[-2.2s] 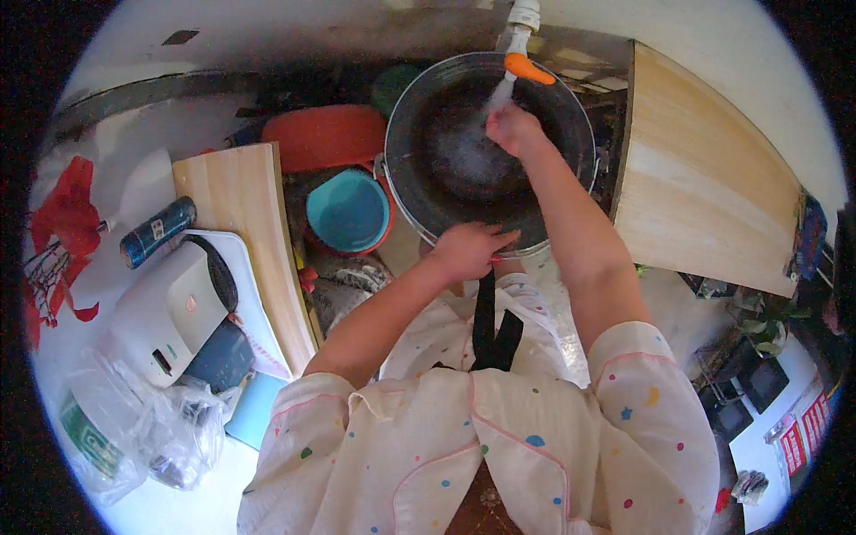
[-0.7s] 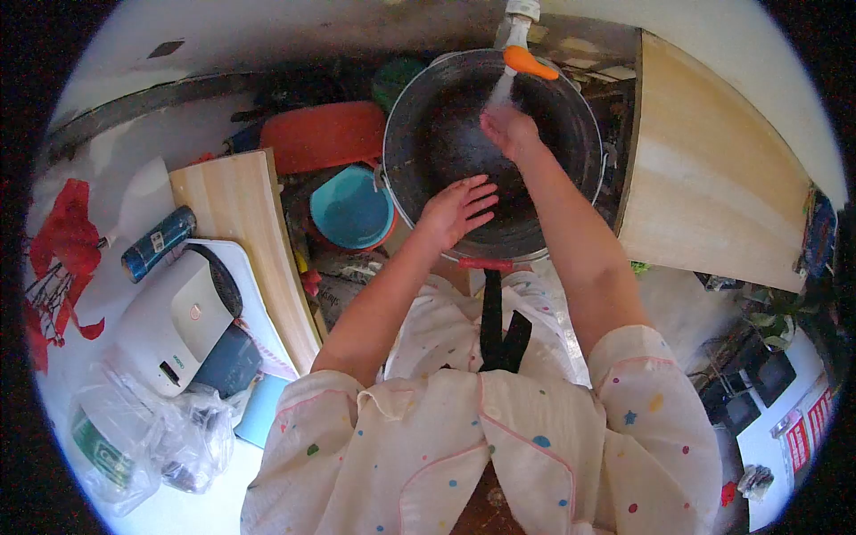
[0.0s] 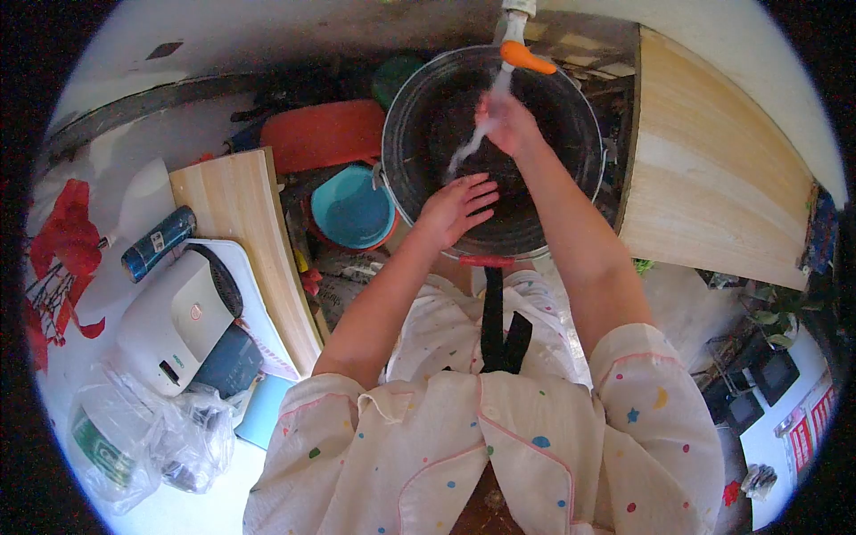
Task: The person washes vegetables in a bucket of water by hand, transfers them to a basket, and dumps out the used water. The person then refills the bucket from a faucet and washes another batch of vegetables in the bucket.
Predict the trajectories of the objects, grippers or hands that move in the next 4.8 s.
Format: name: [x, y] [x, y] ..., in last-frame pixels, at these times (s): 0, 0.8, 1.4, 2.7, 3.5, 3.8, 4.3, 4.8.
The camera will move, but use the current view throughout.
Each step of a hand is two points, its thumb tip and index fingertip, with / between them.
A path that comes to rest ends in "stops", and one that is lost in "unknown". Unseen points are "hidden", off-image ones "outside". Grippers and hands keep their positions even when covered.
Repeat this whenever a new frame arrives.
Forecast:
left hand: [470, 178]/[487, 177] [476, 181]/[485, 178] [474, 112]/[489, 113] [461, 209]/[461, 206] [469, 214]/[465, 212] [475, 216]/[463, 216] [479, 217]/[464, 217] [482, 220]/[461, 223]
right hand: [491, 91]/[487, 94] [566, 92]/[563, 81] [568, 93]/[571, 80] [569, 84]/[574, 71] [571, 90]/[576, 82] stops

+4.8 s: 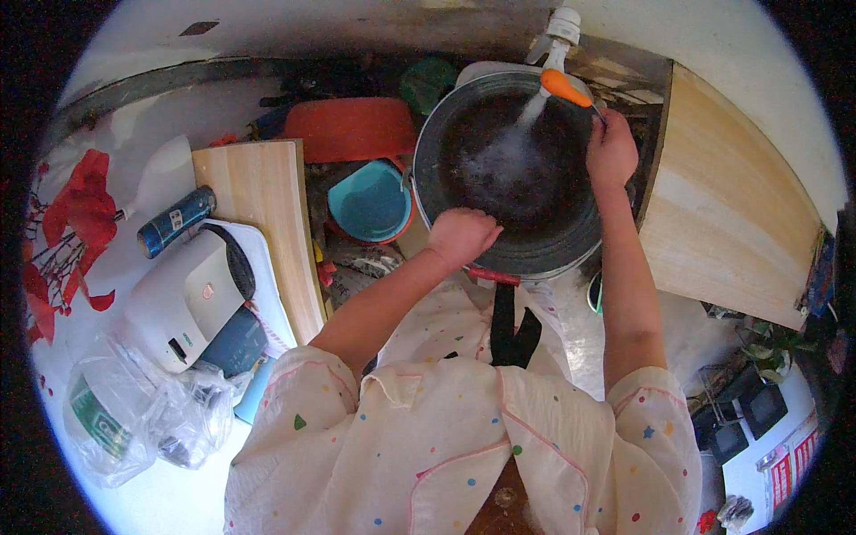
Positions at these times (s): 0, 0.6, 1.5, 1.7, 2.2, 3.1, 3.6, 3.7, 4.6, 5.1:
left hand: [500, 233]/[480, 233] [566, 110]/[566, 65] [487, 229]/[474, 228] stops

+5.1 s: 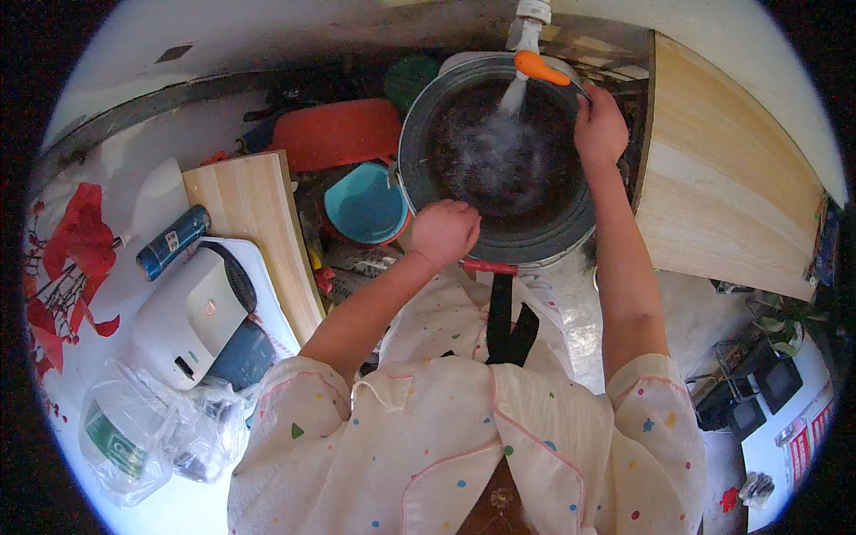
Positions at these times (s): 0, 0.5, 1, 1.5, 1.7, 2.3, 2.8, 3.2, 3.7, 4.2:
left hand: [477, 222]/[467, 223] [478, 222]/[466, 223] [478, 222]/[466, 223] [477, 221]/[467, 222] [477, 222]/[467, 221] [477, 222]/[467, 222] [507, 211]/[516, 195] [450, 205]/[458, 165] [441, 100]/[429, 83] [461, 79]/[454, 69]

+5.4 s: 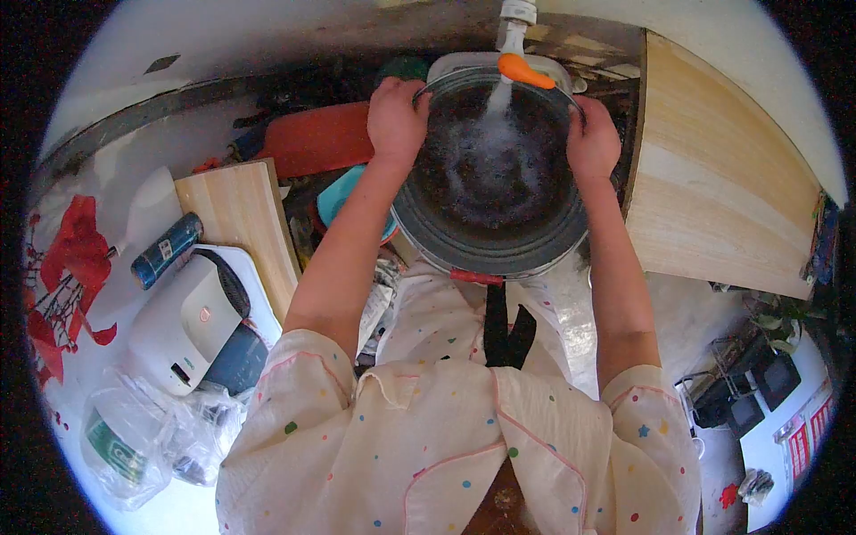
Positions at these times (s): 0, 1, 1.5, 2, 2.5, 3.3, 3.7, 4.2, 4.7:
left hand: [426, 95]/[419, 86] [425, 107]/[409, 103] [426, 104]/[410, 107] [423, 106]/[408, 110] [421, 108]/[407, 112] [424, 109]/[407, 109] [467, 143]/[464, 133] [508, 185]/[513, 171] [449, 152]/[466, 129]
right hand: [576, 109]/[576, 99] [577, 108]/[580, 99] [577, 109]/[579, 100] [574, 113]/[575, 98] [555, 106]/[564, 93] stops

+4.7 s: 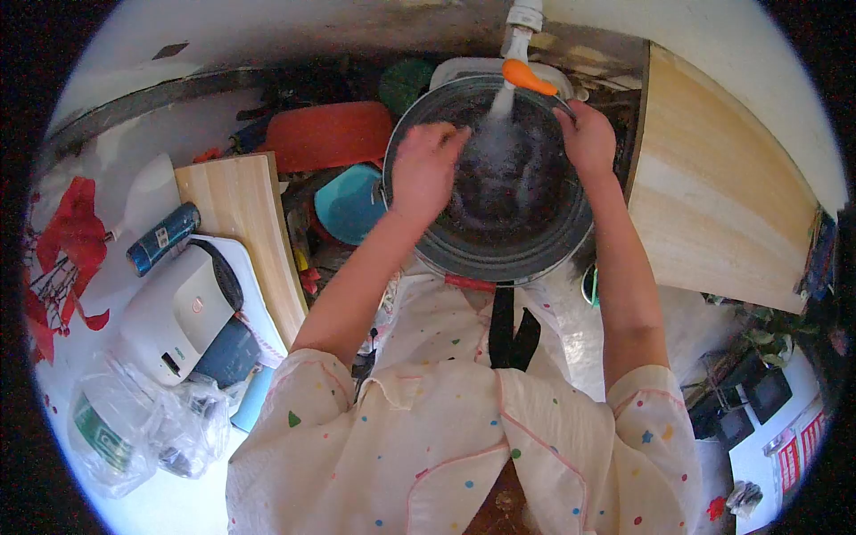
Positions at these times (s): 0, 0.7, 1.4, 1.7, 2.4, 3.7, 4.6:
left hand: [450, 153]/[468, 132] [421, 110]/[413, 108] stops

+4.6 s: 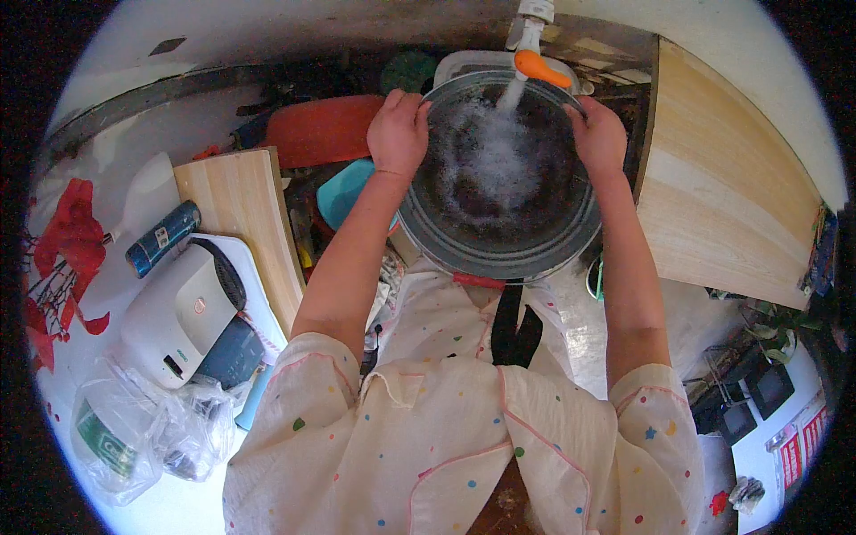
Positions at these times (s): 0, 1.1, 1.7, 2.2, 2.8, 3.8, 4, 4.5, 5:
dark metal bucket with red-grip handle: [499, 174] [495, 181] [495, 177] [494, 182] [493, 183] [495, 181] [496, 183] [499, 187] [522, 199]
orange faucet handle: [540, 68] [540, 68] [540, 68] [537, 67] [531, 67] [520, 74] stops
left hand: [426, 105]/[419, 101] [419, 113]/[412, 108] [480, 73]/[483, 54] [534, 61]/[523, 57] [569, 78]/[516, 51] [482, 243]/[479, 222] [491, 289]/[499, 266] [504, 317]/[497, 304] [530, 287]/[495, 282]
right hand: [568, 107]/[575, 98] [564, 110]/[571, 106] [564, 107]/[575, 107] [562, 110]/[571, 104] [561, 110]/[569, 100] [564, 110]/[570, 105] [563, 109]/[569, 104] [562, 108]/[569, 102] [610, 184]/[616, 152]

